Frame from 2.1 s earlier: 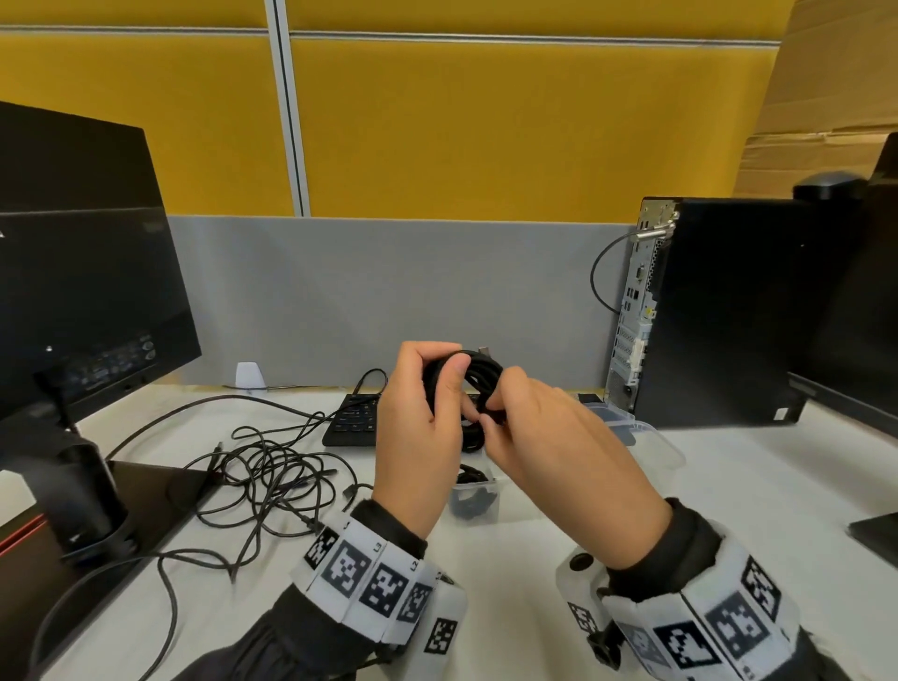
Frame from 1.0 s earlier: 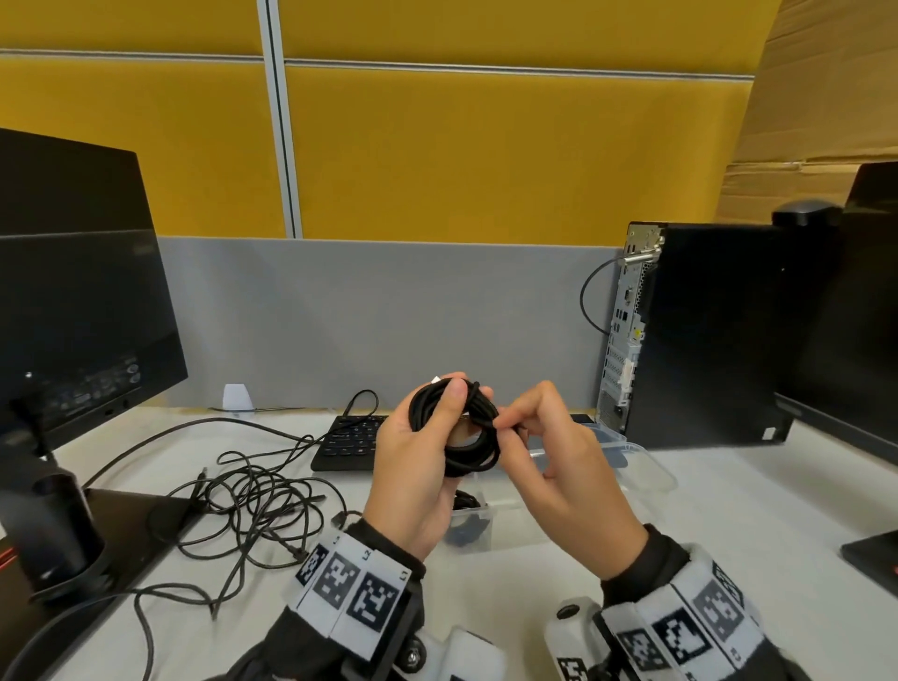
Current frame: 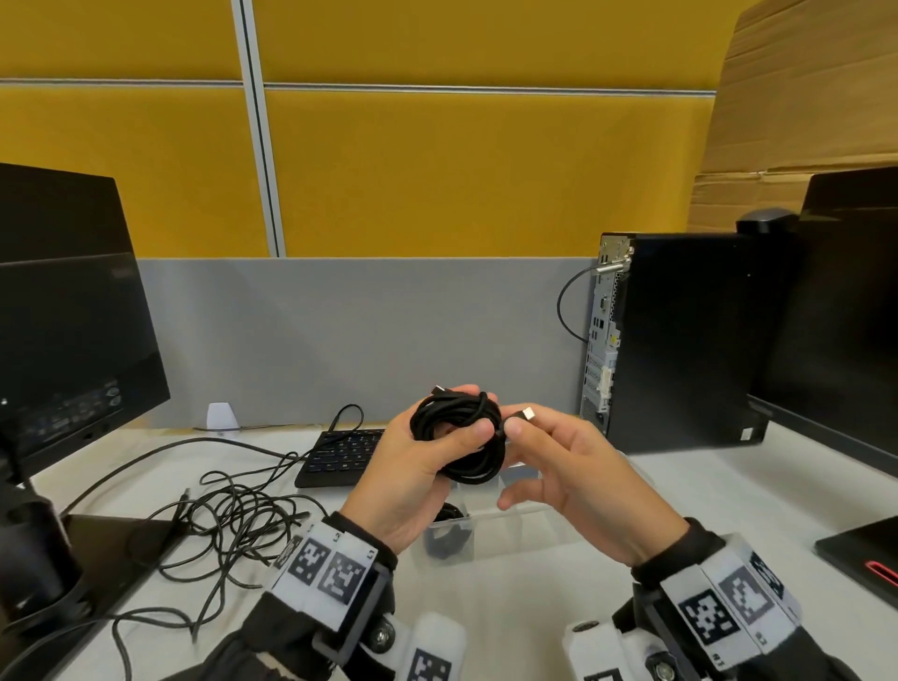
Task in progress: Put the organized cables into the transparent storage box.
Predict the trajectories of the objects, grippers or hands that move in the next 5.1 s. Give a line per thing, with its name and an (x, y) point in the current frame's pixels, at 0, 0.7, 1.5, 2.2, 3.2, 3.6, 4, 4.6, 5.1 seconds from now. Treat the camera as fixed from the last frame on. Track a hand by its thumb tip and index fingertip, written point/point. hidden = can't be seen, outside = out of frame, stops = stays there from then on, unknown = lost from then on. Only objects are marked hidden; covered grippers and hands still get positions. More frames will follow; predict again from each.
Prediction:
coiled black cable: (459, 434) (473, 477) (483, 483) (485, 493) (496, 493) (501, 490) (497, 494) (495, 496) (492, 503)
left hand: (500, 429)/(480, 395) (460, 497)/(455, 489) (448, 490)/(477, 490) (450, 487)/(477, 488) (449, 491)/(491, 492) (451, 491)/(493, 490) (458, 495)/(497, 498) (462, 502)/(493, 493) (297, 480)/(316, 480)
right hand: (505, 425)/(473, 422) (477, 482)/(485, 474) (484, 492)/(474, 472) (488, 499)/(476, 489) (504, 500)/(495, 472) (510, 497)/(517, 485) (509, 500)/(503, 482) (514, 497)/(508, 494) (483, 467)/(484, 465)

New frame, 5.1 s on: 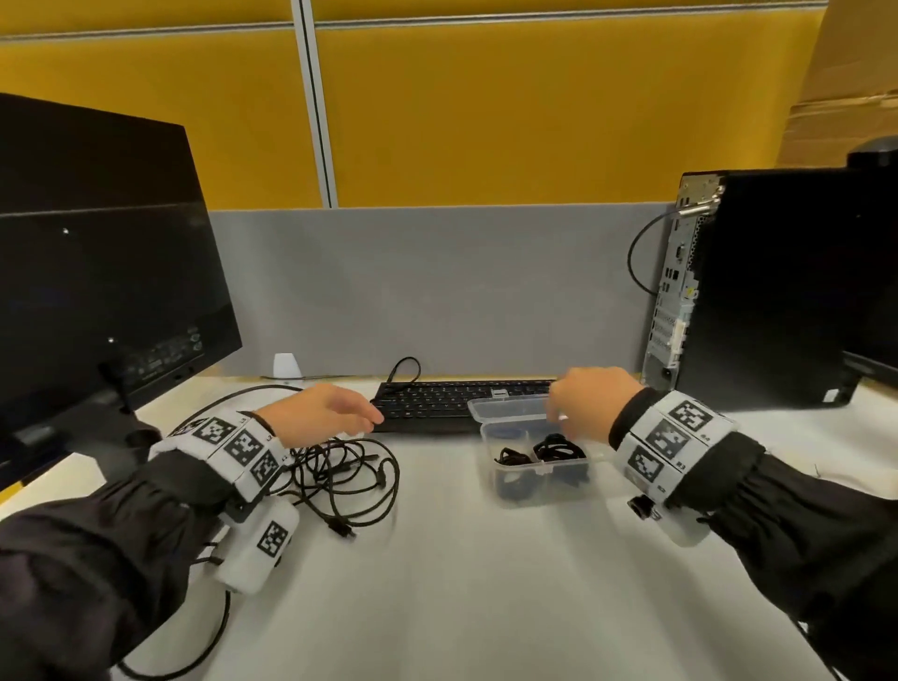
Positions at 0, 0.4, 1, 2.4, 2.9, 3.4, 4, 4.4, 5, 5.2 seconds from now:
black USB cable: (351, 480) (362, 472) (615, 352) (626, 448) (576, 340) (610, 330) (544, 360) (595, 392) (524, 310) (543, 351)
left hand: (372, 423)/(389, 424) (383, 448)/(371, 456) (416, 369)/(373, 401) (590, 352)/(580, 379) (475, 271)/(521, 258) (592, 374)/(623, 407) (345, 255)/(368, 242) (455, 355)/(446, 377) (471, 235)/(515, 229) (529, 306)/(533, 326)
right hand: (553, 416)/(552, 415) (368, 462)/(372, 486) (843, 242)/(841, 276) (573, 338)/(558, 370) (614, 422)/(611, 441) (626, 309)/(618, 318) (688, 450)/(681, 450) (700, 389)/(717, 408) (590, 434)/(611, 445) (605, 382)/(628, 402)

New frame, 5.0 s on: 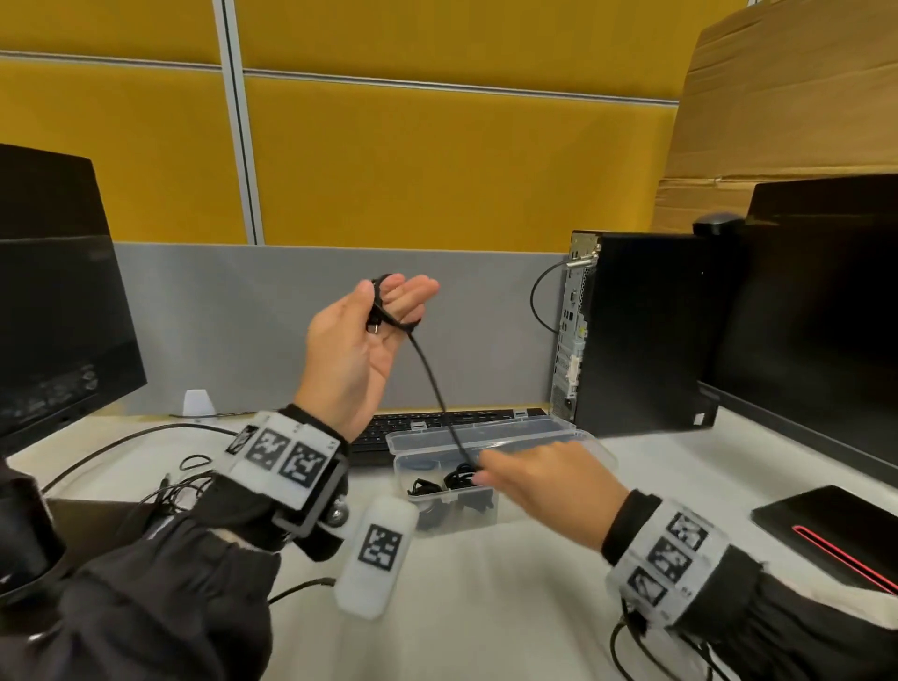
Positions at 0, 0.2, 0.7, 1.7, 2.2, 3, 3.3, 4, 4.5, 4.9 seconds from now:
black USB cable: (418, 351) (434, 388) (425, 335) (378, 367) (455, 413) (484, 424) (414, 349) (441, 410) (424, 360) (462, 432)
left hand: (370, 284)/(409, 281) (427, 347)/(433, 364) (401, 301)/(445, 304) (345, 370)/(312, 392) (461, 397)/(486, 427) (484, 401)/(512, 426) (397, 308)/(438, 320) (441, 386)/(455, 412) (418, 328)/(443, 332) (452, 380)/(446, 455)
right hand: (476, 461)/(500, 471) (478, 415)/(504, 431) (452, 441)/(461, 455) (526, 410)/(532, 437) (554, 371)/(537, 371) (495, 374)/(497, 385) (455, 473)/(461, 488) (488, 409)/(485, 440) (464, 425)/(469, 458) (438, 451)/(442, 373)

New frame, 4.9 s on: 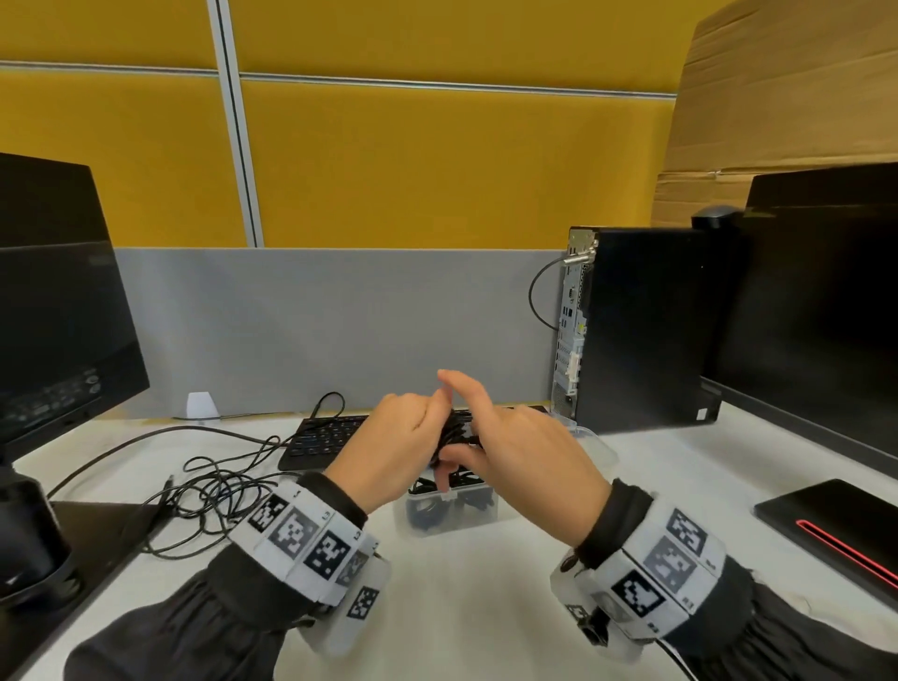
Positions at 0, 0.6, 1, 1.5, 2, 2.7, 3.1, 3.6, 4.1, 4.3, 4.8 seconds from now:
black USB cable: (457, 430) (454, 434) (456, 404) (425, 411) (455, 423) (442, 422) (396, 444) (426, 420) (431, 428) (431, 428) (440, 415)
left hand: (447, 378)/(442, 453) (450, 399)/(448, 399) (449, 410)/(463, 411) (405, 397)/(432, 417) (433, 398)/(444, 436) (425, 402)/(434, 440) (386, 413)/(389, 447) (420, 400)/(420, 433) (416, 396)/(427, 412) (419, 394)/(426, 421) (419, 379)/(424, 422)
right hand: (433, 449)/(436, 372) (449, 425)/(450, 432) (475, 397)/(445, 415) (446, 414)/(457, 438) (486, 379)/(470, 387) (428, 427)/(434, 413) (495, 351)/(494, 371) (424, 431)/(435, 421) (456, 413)/(461, 413) (448, 421)/(456, 415) (490, 368)/(491, 365)

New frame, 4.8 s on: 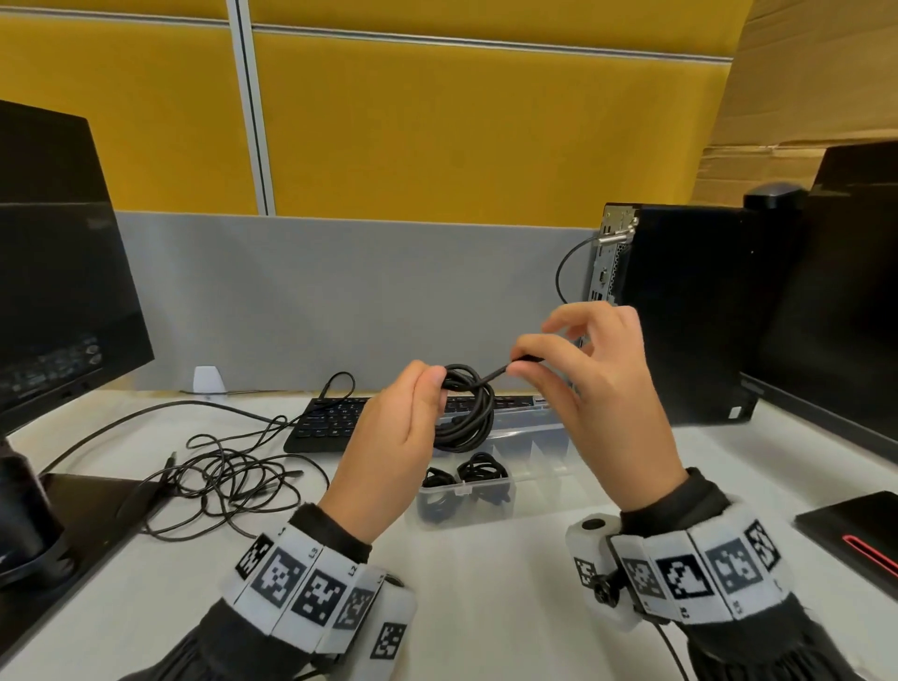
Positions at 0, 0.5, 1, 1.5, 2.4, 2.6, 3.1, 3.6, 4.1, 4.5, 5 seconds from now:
black USB cable: (462, 407) (466, 405) (457, 408) (455, 409) (515, 398) (535, 436) (513, 464) (520, 465) stops
long thin black cable: (233, 482) (233, 482) (233, 482) (233, 482) (233, 482) (233, 482) (233, 482) (233, 482) (233, 482) (268, 490) (295, 440)
left hand: (439, 366)/(443, 415) (443, 372)/(447, 411) (440, 373)/(445, 411) (432, 374)/(449, 397) (520, 415)/(506, 394) (508, 461)/(492, 443) (510, 468)/(496, 466) (525, 466)/(506, 468) (502, 429)/(505, 432) (307, 507)/(305, 480) (318, 448)/(327, 431)
right hand: (520, 357)/(520, 353) (486, 370)/(454, 376) (469, 379)/(463, 368) (468, 377)/(456, 389) (511, 378)/(515, 389) (517, 425)/(533, 418) (515, 459)/(518, 449) (526, 449)/(529, 442) (530, 462)/(526, 450) (350, 489)/(352, 466) (297, 450)/(304, 452)

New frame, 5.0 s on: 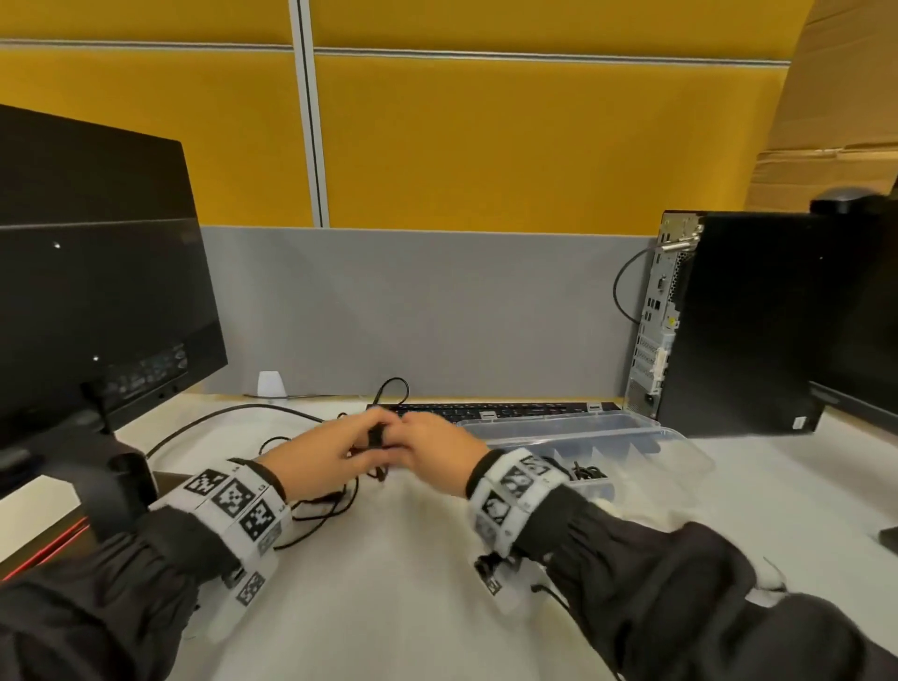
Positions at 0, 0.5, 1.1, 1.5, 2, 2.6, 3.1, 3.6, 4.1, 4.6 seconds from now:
long thin black cable: (373, 442) (510, 378) (565, 368) (591, 402) (593, 376) (588, 330) (618, 381) (513, 413) (571, 402) (573, 409)
left hand: (399, 450)/(405, 434) (394, 394)/(375, 427) (532, 409)/(529, 398) (578, 423)/(547, 423) (439, 374)/(409, 395) (511, 350)/(491, 381) (586, 348)/(592, 384) (478, 321)/(499, 299) (577, 380)/(614, 411) (568, 381)/(607, 425)
right hand: (377, 451)/(380, 454) (650, 335)/(706, 361) (603, 402)/(597, 361) (605, 389)/(595, 353) (789, 380)/(776, 372) (669, 322)/(654, 350) (589, 386)/(568, 353) (542, 496)/(558, 506) (580, 359)/(565, 372) (592, 358)/(581, 369)

